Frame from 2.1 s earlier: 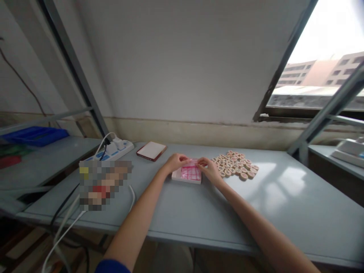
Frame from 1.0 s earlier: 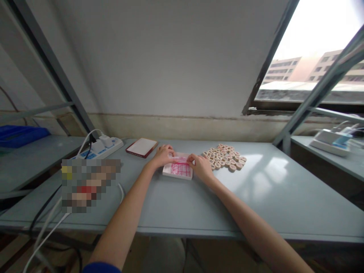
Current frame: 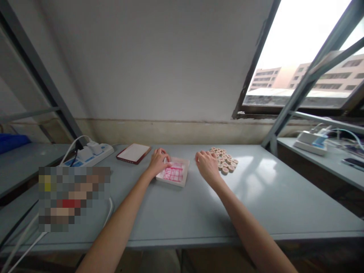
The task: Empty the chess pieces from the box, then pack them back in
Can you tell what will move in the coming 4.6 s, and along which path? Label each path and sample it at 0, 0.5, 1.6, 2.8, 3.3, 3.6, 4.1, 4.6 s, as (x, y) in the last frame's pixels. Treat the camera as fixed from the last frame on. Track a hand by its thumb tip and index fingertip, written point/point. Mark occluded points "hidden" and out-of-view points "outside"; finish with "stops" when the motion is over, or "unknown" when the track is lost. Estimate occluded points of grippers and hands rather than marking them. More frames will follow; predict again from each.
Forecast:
white square box: (173, 173) (175, 172) (178, 184) (183, 188) (182, 190) (182, 189) (183, 188) (184, 186)
folded pink-lined chessboard sheet: (173, 172) (175, 172) (185, 188) stops
round wooden chess piece: hidden (210, 166) (183, 165) (175, 171) (176, 171) (177, 169) hidden hidden
round wooden chess piece: hidden hidden hidden (206, 164) (185, 172) (183, 171) stops
left hand: (171, 165)/(169, 162) (172, 166)/(170, 159) (175, 174)/(179, 164) (179, 177)/(182, 170) (179, 178)/(183, 169) (181, 176)/(182, 170) (181, 170)/(182, 169) (183, 173)/(183, 170)
right hand: (198, 160)/(197, 161) (209, 173)/(207, 168) (182, 168)/(181, 163) (205, 167)/(206, 164) (186, 175)/(184, 171) (184, 174)/(185, 173) (185, 174)/(182, 169) (196, 161)/(195, 159)

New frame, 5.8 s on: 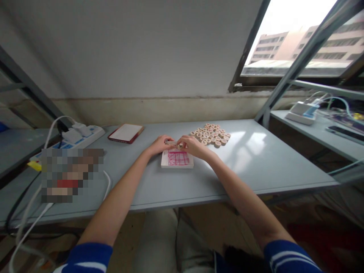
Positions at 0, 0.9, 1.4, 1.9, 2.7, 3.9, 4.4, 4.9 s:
round wooden chess piece: hidden (193, 137) (198, 135) (187, 144) stops
round wooden chess piece: hidden hidden hidden hidden (205, 139) (168, 149) stops
left hand: (176, 147)/(175, 144) (175, 143)/(174, 144) (172, 142)/(171, 144) (172, 142)/(171, 143) (171, 143)/(171, 144) (171, 141)/(170, 143) (172, 142)/(171, 144) (173, 146)/(172, 139)
right hand: (182, 148)/(178, 146) (192, 139)/(192, 137) (189, 140)/(191, 137) (187, 147)/(186, 145) (206, 145)/(203, 140) (171, 152)/(169, 150) (180, 144)/(179, 144) (202, 140)/(202, 138)

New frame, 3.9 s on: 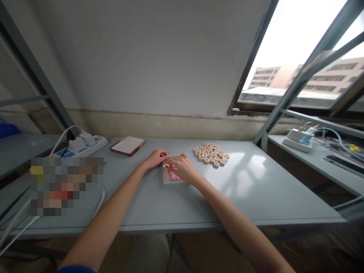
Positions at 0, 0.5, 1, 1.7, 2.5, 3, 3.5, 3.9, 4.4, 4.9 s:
round wooden chess piece: hidden hidden hidden (197, 158) (194, 153) (174, 165) stops
left hand: (170, 156)/(169, 159) (171, 158)/(170, 159) (171, 162)/(172, 155) (172, 166)/(172, 159) (172, 164)/(172, 159) (171, 161)/(172, 158) stops
right hand: (169, 168)/(167, 166) (179, 160)/(177, 161) (201, 158)/(201, 156) (197, 158)/(197, 158) (190, 154)/(192, 153) (175, 168)/(175, 166) (174, 168)/(178, 167) (177, 168)/(179, 167) (204, 155)/(201, 151) (192, 159)/(194, 156)

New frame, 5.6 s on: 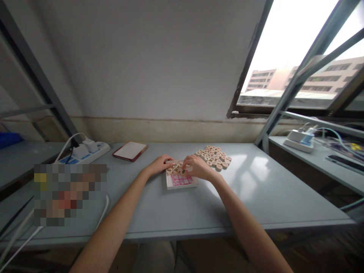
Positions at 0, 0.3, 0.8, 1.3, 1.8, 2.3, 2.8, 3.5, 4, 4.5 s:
round wooden chess piece: hidden hidden hidden hidden (203, 157) (189, 166) (189, 168) (189, 168) (189, 168) hidden
round wooden chess piece: hidden hidden hidden hidden hidden hidden hidden (202, 162) (199, 160) (171, 174)
left hand: (174, 165)/(175, 163) (174, 165)/(175, 163) (173, 165)/(175, 163) (174, 165)/(175, 162) (167, 156)/(167, 149) (166, 159)/(167, 147) (167, 160)/(166, 152) (170, 161)/(168, 150) (170, 158)/(168, 151) (169, 162)/(172, 158)
right hand: (185, 174)/(184, 170) (184, 172)/(185, 166) (186, 170)/(186, 169) (198, 159)/(199, 151) (195, 160)/(196, 157) (190, 172)/(190, 165) (206, 158)/(208, 153) (202, 166)/(198, 160) (197, 160)/(195, 158) (175, 180)/(168, 173)

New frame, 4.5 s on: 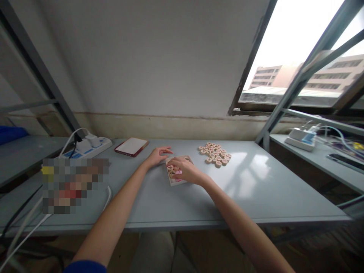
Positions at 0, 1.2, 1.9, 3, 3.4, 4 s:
white square box: (177, 173) (180, 170) (179, 169) (178, 167) stops
round wooden chess piece: hidden (184, 163) (175, 167) stops
right hand: (174, 175)/(168, 168) (185, 168)/(182, 164) (192, 160)/(193, 155) (184, 167)/(183, 164) (184, 167)/(184, 166) (212, 159)/(212, 157)

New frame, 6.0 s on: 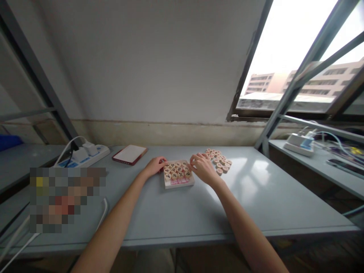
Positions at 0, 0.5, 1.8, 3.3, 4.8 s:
round wooden chess piece: hidden (202, 160) (176, 179) (168, 182) (168, 182)
round wooden chess piece: hidden hidden hidden (200, 163) (175, 181)
right hand: (188, 163)/(190, 167) (203, 163)/(200, 161) (176, 179)/(176, 175) (197, 163)/(199, 162) (200, 160)/(202, 152)

